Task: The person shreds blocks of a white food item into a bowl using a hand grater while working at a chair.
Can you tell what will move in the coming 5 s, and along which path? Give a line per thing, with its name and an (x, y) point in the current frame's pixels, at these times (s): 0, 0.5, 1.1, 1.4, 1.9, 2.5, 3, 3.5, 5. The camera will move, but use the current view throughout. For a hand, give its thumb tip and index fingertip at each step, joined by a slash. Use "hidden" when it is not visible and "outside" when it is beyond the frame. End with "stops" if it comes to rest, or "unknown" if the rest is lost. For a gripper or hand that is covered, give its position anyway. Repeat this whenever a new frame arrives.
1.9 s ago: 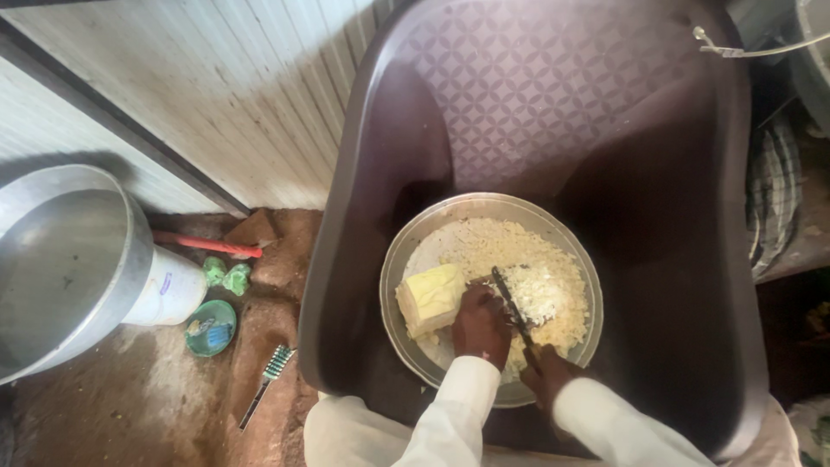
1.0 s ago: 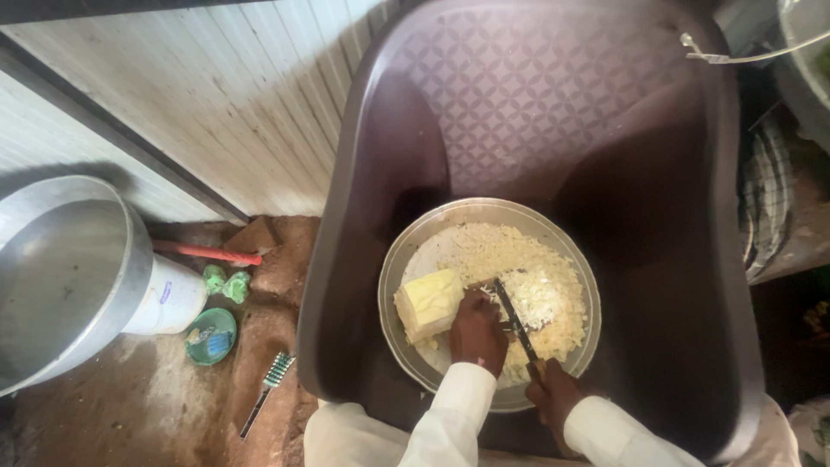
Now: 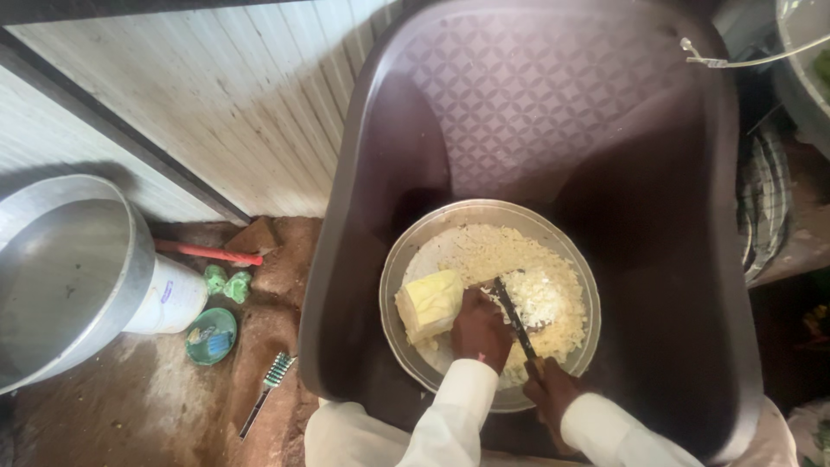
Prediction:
dark-bladed knife: (519, 330) (538, 337) (517, 333) (537, 352) (550, 339) (523, 335) (526, 345) (530, 335) (593, 357)
pile of shredded white food: (539, 293) (539, 293) (539, 293) (539, 293) (539, 293) (539, 293) (539, 293) (539, 293) (560, 292)
left hand: (500, 324)/(499, 320) (494, 323)/(495, 311) (499, 315)/(498, 315) (497, 323)/(501, 315) (504, 319)/(504, 285) (501, 323)/(504, 314) (513, 325)/(508, 308) (501, 326)/(500, 308) (565, 322)/(576, 293)
right hand: (526, 384)/(535, 378) (557, 395)/(565, 387) (533, 392)/(551, 377) (558, 408)/(568, 390) (559, 399)/(563, 387) (532, 391)/(536, 383) (552, 374)/(546, 386) (560, 373)/(542, 380) (599, 418)/(604, 397)

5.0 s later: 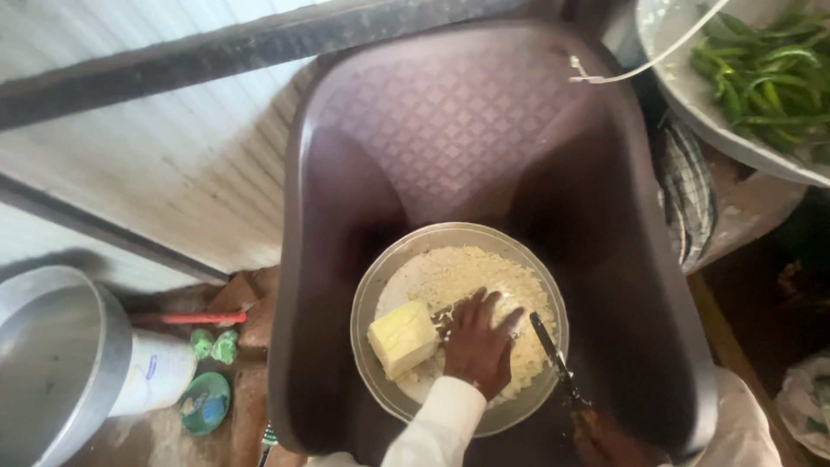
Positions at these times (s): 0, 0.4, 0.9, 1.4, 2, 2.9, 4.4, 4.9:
dark-bladed knife: (559, 365) (563, 374) (556, 378) (551, 377) (559, 379) (544, 344) (556, 291) (559, 289)
pile of shredded white food: (508, 309) (524, 299) (520, 287) (521, 277) (497, 277) stops
left hand: (509, 340)/(517, 310) (527, 333)/(531, 311) (462, 295)/(476, 279) (459, 278)/(463, 258) (452, 325)/(461, 297) (385, 382)/(346, 331) (445, 442)/(398, 423) (466, 450)/(436, 416)
right hand: (572, 427)/(576, 404) (573, 436)/(579, 413) (571, 438)/(577, 412) (570, 444)/(577, 416) (578, 458)/(576, 426) (541, 407)/(552, 376) (556, 349)/(560, 320) (559, 355)/(565, 333)

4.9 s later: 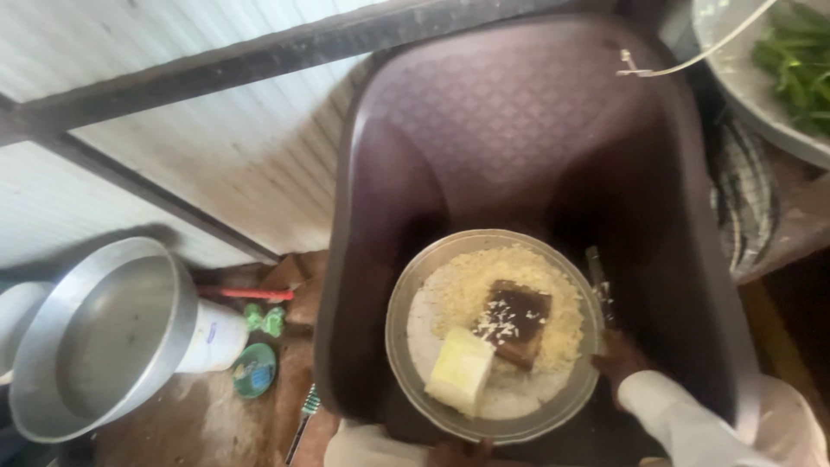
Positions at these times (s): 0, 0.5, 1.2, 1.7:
pale yellow food block: (460, 371) (471, 359) (434, 326) (434, 305)
left hand: (494, 444)/(466, 408) (491, 392)/(445, 314) (444, 331)/(408, 281) (439, 315)/(418, 260)

